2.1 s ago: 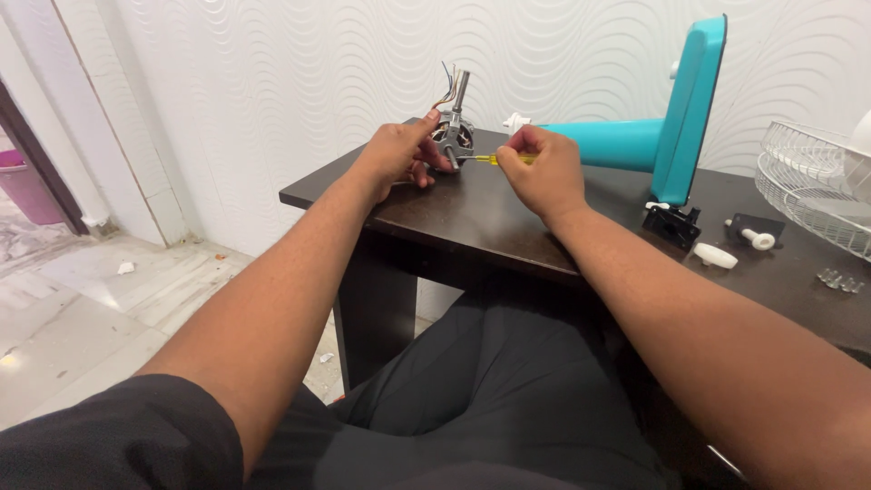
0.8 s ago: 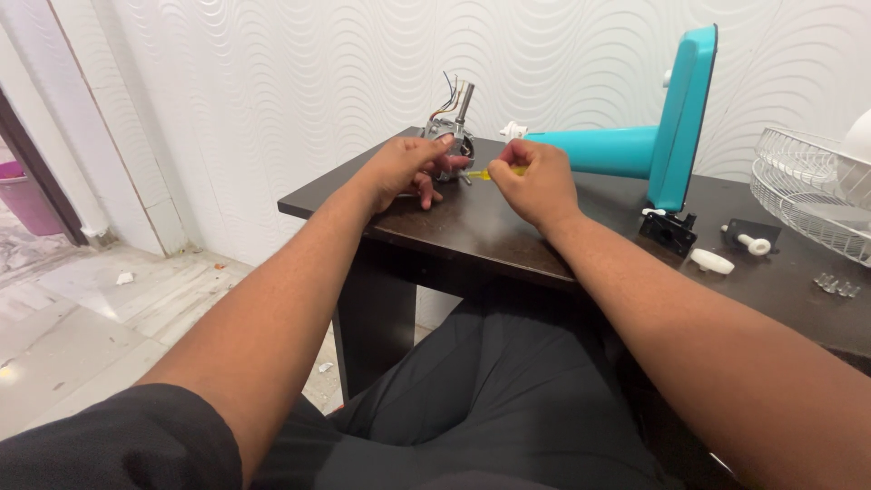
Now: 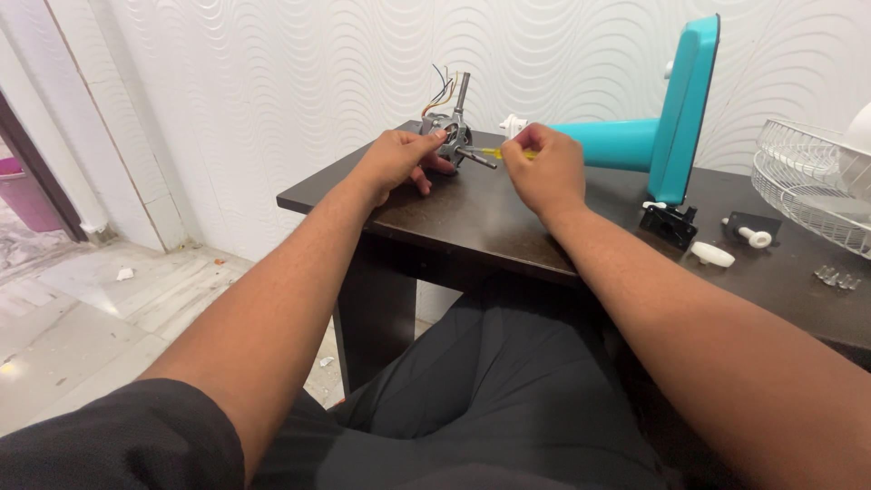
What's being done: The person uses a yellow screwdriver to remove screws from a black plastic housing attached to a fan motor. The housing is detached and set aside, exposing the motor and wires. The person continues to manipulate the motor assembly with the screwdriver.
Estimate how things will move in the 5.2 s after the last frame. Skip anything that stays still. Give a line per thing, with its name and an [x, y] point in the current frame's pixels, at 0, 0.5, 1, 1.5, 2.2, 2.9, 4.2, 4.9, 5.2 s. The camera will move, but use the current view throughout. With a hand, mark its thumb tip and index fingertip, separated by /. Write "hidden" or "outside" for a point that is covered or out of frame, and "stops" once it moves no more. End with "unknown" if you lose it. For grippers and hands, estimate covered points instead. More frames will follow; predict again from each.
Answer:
left hand: [444, 132]/[443, 160] [452, 149]/[456, 163] [452, 153]/[456, 165] [448, 150]/[446, 167] [450, 147]/[447, 165] [453, 150]/[453, 168] [454, 147]/[458, 164] [453, 148]/[456, 163] [452, 153]/[460, 165]

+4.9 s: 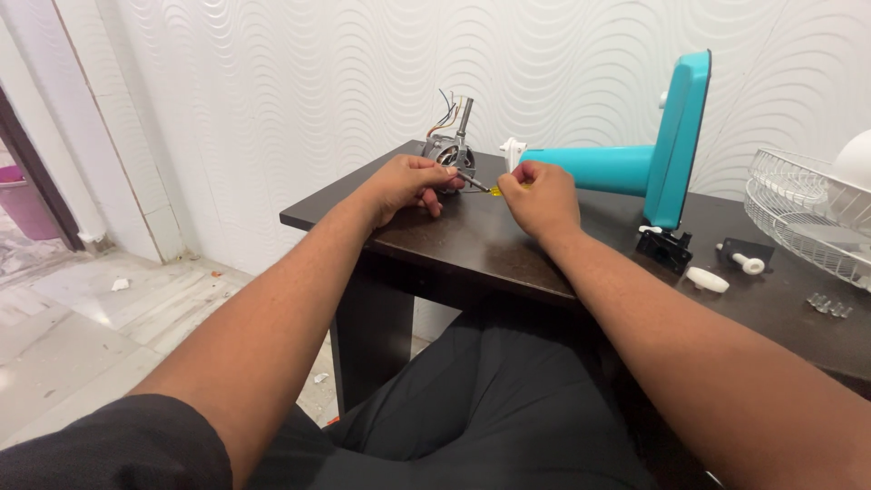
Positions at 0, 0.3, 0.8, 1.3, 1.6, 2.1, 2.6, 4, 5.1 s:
yellow screwdriver: [499, 191] [509, 175] [508, 179] [506, 178] [506, 177] [508, 190] [513, 174] [514, 172] [530, 164]
left hand: [455, 172]/[457, 186] [454, 177]/[461, 189] [438, 151]/[444, 162] [454, 173]/[457, 185] [453, 177]/[460, 188] [453, 174]/[456, 186] [454, 177]/[458, 187] [452, 175]/[456, 188] [448, 174]/[448, 166]
right hand: [505, 176]/[515, 186] [518, 165]/[525, 173] [516, 168]/[523, 178] [513, 167]/[519, 175] [513, 167]/[518, 175] [517, 174]/[524, 186] [522, 163]/[528, 173] [517, 162]/[526, 168] [521, 157]/[528, 159]

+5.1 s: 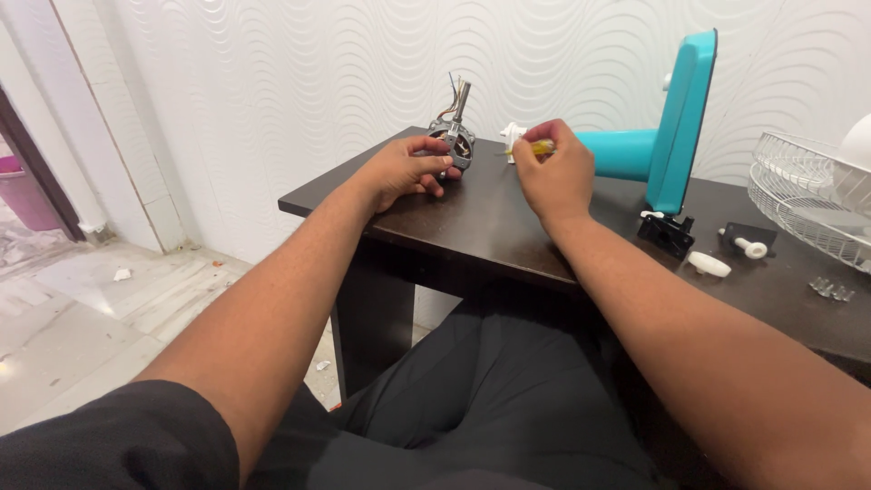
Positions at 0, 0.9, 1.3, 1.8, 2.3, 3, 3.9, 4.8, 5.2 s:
yellow screwdriver: [531, 148] [499, 152] [504, 150] [502, 153] [504, 154] [503, 166] stops
left hand: [447, 160]/[448, 151] [436, 158]/[429, 140] [441, 169]/[434, 144] [431, 152]/[415, 143] [440, 175]/[427, 133] [445, 172]/[443, 134] [426, 174]/[438, 139] [427, 188]/[446, 140] [431, 189]/[437, 138]
right hand: [522, 141]/[529, 144] [488, 156]/[486, 140] [495, 150]/[489, 143] [494, 151]/[492, 147] [494, 154]/[495, 152] [498, 169]/[496, 160] [488, 160]/[488, 163] [506, 150]/[506, 165] [509, 151]/[503, 164]

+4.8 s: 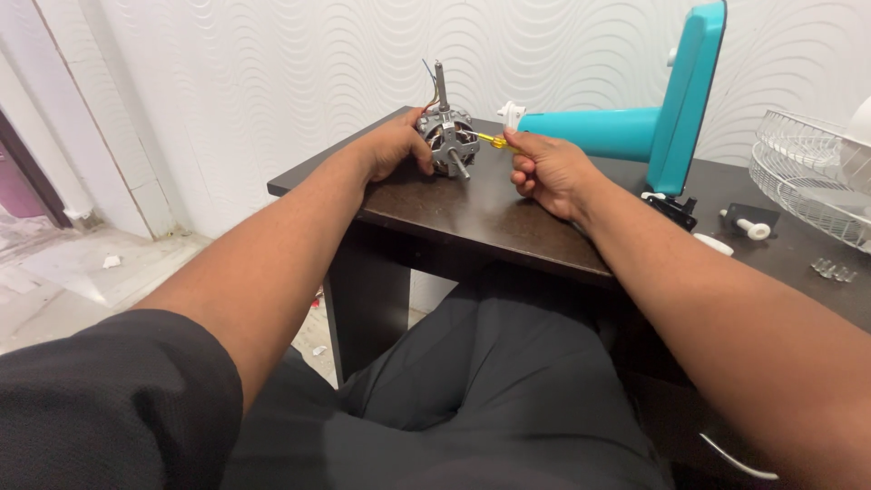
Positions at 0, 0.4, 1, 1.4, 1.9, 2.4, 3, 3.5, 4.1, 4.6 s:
yellow screwdriver: [501, 142] [503, 143] [500, 145] [500, 144] [506, 138] [504, 139] [499, 135] [513, 130] stops
left hand: [428, 167]/[447, 120] [432, 169]/[439, 117] [444, 164]/[450, 119] [444, 162]/[456, 122] [454, 161]/[455, 135] [453, 155]/[436, 130] [443, 107]/[440, 131] [447, 115]/[440, 133] [451, 116]/[441, 134] [438, 105]/[422, 107]
right hand: [509, 129]/[509, 145] [512, 130]/[506, 144] [511, 132]/[492, 154] [510, 133]/[493, 152] [518, 127]/[512, 142] [508, 130]/[505, 141] [504, 129]/[499, 138] [524, 121]/[521, 133] stops

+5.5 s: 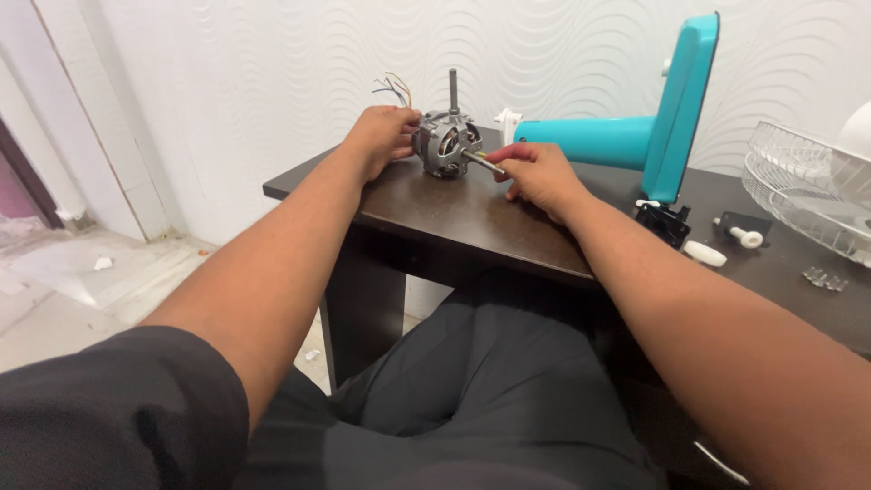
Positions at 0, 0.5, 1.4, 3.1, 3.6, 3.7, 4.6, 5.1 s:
yellow screwdriver: [490, 159] [491, 178] [491, 178] [491, 178] [491, 178] [491, 178] [489, 174] [543, 139]
right hand: [503, 165]/[492, 161] [508, 140]/[507, 137] [525, 75]/[539, 62] unknown

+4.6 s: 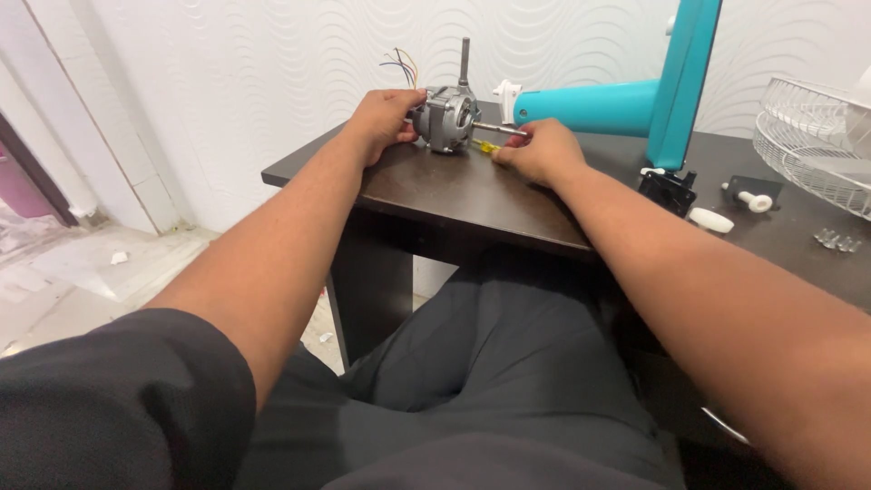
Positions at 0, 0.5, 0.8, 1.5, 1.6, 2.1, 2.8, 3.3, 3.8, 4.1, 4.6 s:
grey metal fan motor with wires: [446, 120] [454, 116] [459, 119] [459, 122] [459, 123] [472, 121] stops
yellow screwdriver: [491, 150] [546, 112] [539, 103] [528, 108] [525, 110] [561, 64] [510, 113] [509, 117] [508, 116] [505, 118] [513, 120]
left hand: [423, 92]/[427, 106] [428, 81]/[422, 111] [390, 51]/[409, 116] [427, 75]/[438, 103] [421, 75]/[432, 109] [452, 108]/[441, 83] [484, 140]/[451, 85] [496, 136]/[457, 93] [494, 136]/[447, 98] stops
right hand: [496, 158]/[519, 150] [553, 112]/[557, 112] [550, 100]/[536, 104] [521, 104]/[536, 93] [520, 106]/[529, 102] [560, 69]/[559, 85] [514, 108]/[524, 123] [511, 114]/[526, 122] [511, 109]/[519, 120] [510, 110]/[509, 123] [523, 109]/[514, 129]

